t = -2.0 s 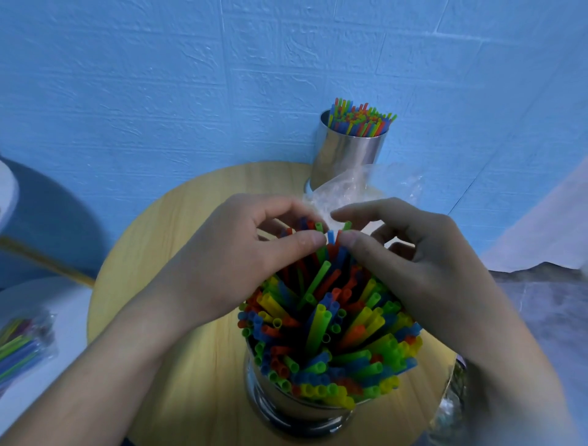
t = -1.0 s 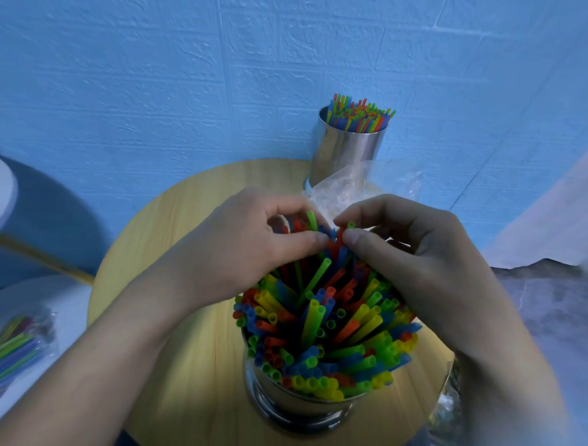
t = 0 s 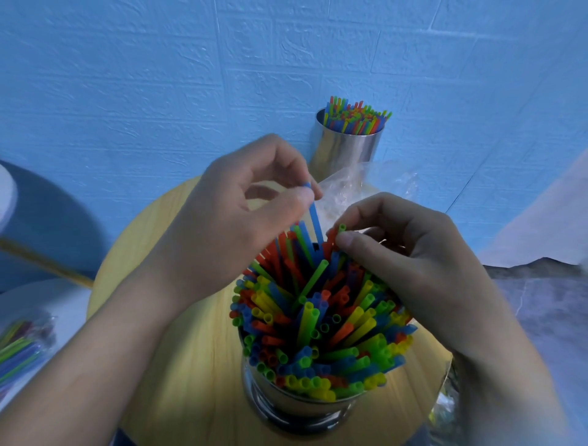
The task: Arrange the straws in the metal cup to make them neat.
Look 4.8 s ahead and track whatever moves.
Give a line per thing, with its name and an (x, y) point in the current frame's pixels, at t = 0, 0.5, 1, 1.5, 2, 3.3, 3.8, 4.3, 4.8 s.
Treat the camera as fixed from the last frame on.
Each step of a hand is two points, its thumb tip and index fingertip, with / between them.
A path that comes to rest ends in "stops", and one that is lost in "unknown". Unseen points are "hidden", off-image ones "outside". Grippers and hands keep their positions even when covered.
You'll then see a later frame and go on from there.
blue plastic straw: (316, 225) (268, 188) (387, 196) (380, 209) (342, 236) hidden hidden hidden hidden
red plastic straw: hidden hidden hidden hidden hidden (302, 207) (278, 191) (315, 207) (359, 226)
left hand: (310, 192)/(308, 194) (188, 134)/(194, 126) (266, 197)/(275, 197) (281, 214)/(306, 216) (319, 238)/(327, 226) (269, 138)/(277, 135) (197, 124)/(201, 124) (270, 173)/(272, 176) (320, 232)/(331, 232)
right hand: (338, 238)/(339, 238) (336, 235)/(337, 212) (386, 206)/(381, 195) (374, 191)/(373, 219) (350, 210)/(339, 211) (339, 233)/(338, 231) (338, 240)/(334, 212) unknown

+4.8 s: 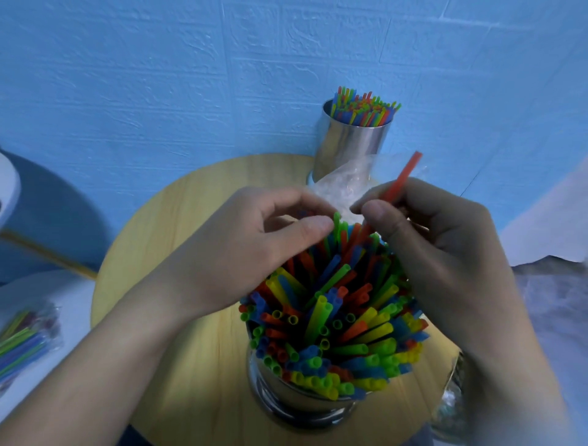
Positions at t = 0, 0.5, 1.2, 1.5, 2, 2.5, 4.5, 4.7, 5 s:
red plastic straw: (372, 218) (351, 241) hidden hidden hidden hidden hidden hidden hidden
green plastic straw: hidden hidden hidden hidden hidden hidden hidden (448, 177) (392, 203)
left hand: (331, 224)/(341, 225) (336, 235)/(338, 230) (339, 236)/(334, 236) (340, 240)/(334, 239) (340, 241)/(333, 228) (359, 235)/(335, 222) (297, 191)/(299, 186) (320, 238)/(331, 222) (325, 244)/(330, 232)
right hand: (372, 201)/(364, 217) (364, 204)/(347, 204) (354, 230)/(339, 231) (351, 228)/(346, 229) (345, 231)/(348, 223) (354, 228)/(361, 212) unknown

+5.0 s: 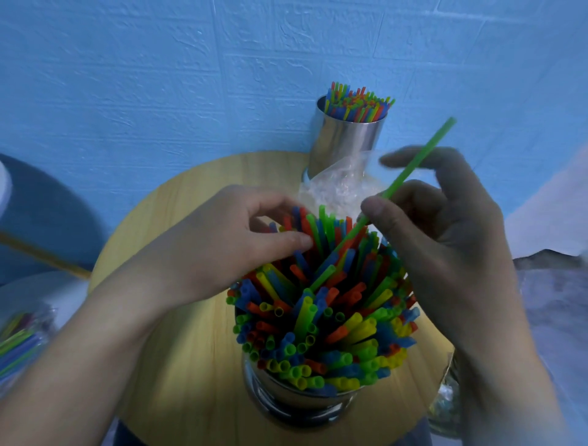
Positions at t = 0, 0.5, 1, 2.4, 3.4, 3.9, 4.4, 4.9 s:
green plastic straw: (384, 199) (341, 245) hidden hidden hidden hidden hidden hidden
green plastic straw: hidden hidden hidden (340, 225) (346, 214) (349, 173) (379, 215) (370, 225)
left hand: (318, 241)/(323, 229) (331, 237)/(329, 223) (335, 232)/(328, 218) (347, 219)/(340, 211) (355, 198)/(350, 197) (250, 142)/(246, 157) (305, 251)/(317, 234) (292, 233)/(301, 220)
right hand: (363, 200)/(379, 170) (367, 199)/(352, 214) (344, 230)/(333, 236) (344, 216)/(349, 195) (361, 194)/(364, 185) (378, 190)/(377, 173) (380, 186)/(380, 215) (360, 218)/(390, 171)

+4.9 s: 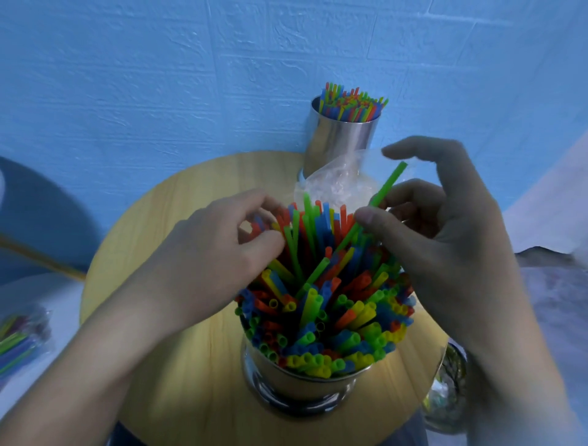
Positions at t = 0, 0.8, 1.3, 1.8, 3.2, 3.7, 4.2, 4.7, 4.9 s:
yellow plastic straw: hidden hidden hidden hidden hidden (304, 214) (309, 209) (299, 165) (373, 170)
left hand: (287, 230)/(296, 217) (305, 230)/(324, 234) (313, 235)/(320, 234) (317, 222)/(322, 207) (318, 213)/(321, 206) (306, 220)/(309, 225) (313, 189)/(312, 193) (194, 113)/(196, 122) (252, 150)/(252, 163)
right hand: (353, 214)/(381, 168) (351, 216)/(327, 216) (351, 222)/(334, 215) (348, 214)/(339, 212) (347, 227)/(329, 224) (349, 226)/(326, 225) (351, 227)/(328, 227) (358, 216)/(349, 189) (408, 183)/(394, 169)

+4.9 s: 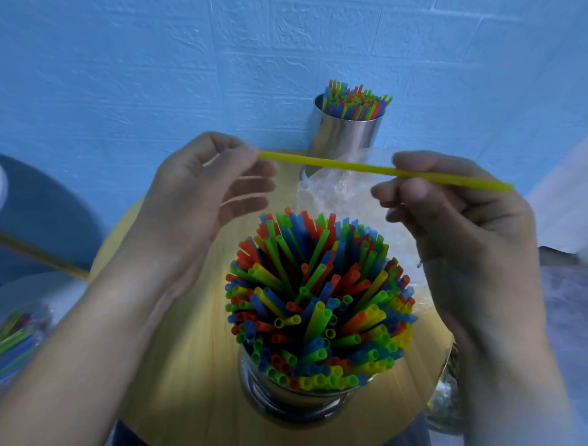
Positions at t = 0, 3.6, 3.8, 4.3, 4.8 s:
pair of red and blue straws: hidden (402, 169) (445, 162) (402, 195) (364, 224)
left hand: (254, 149)/(254, 162) (264, 164)/(258, 167) (305, 181)/(296, 155) (320, 236)/(332, 231) (332, 230)/(340, 227)

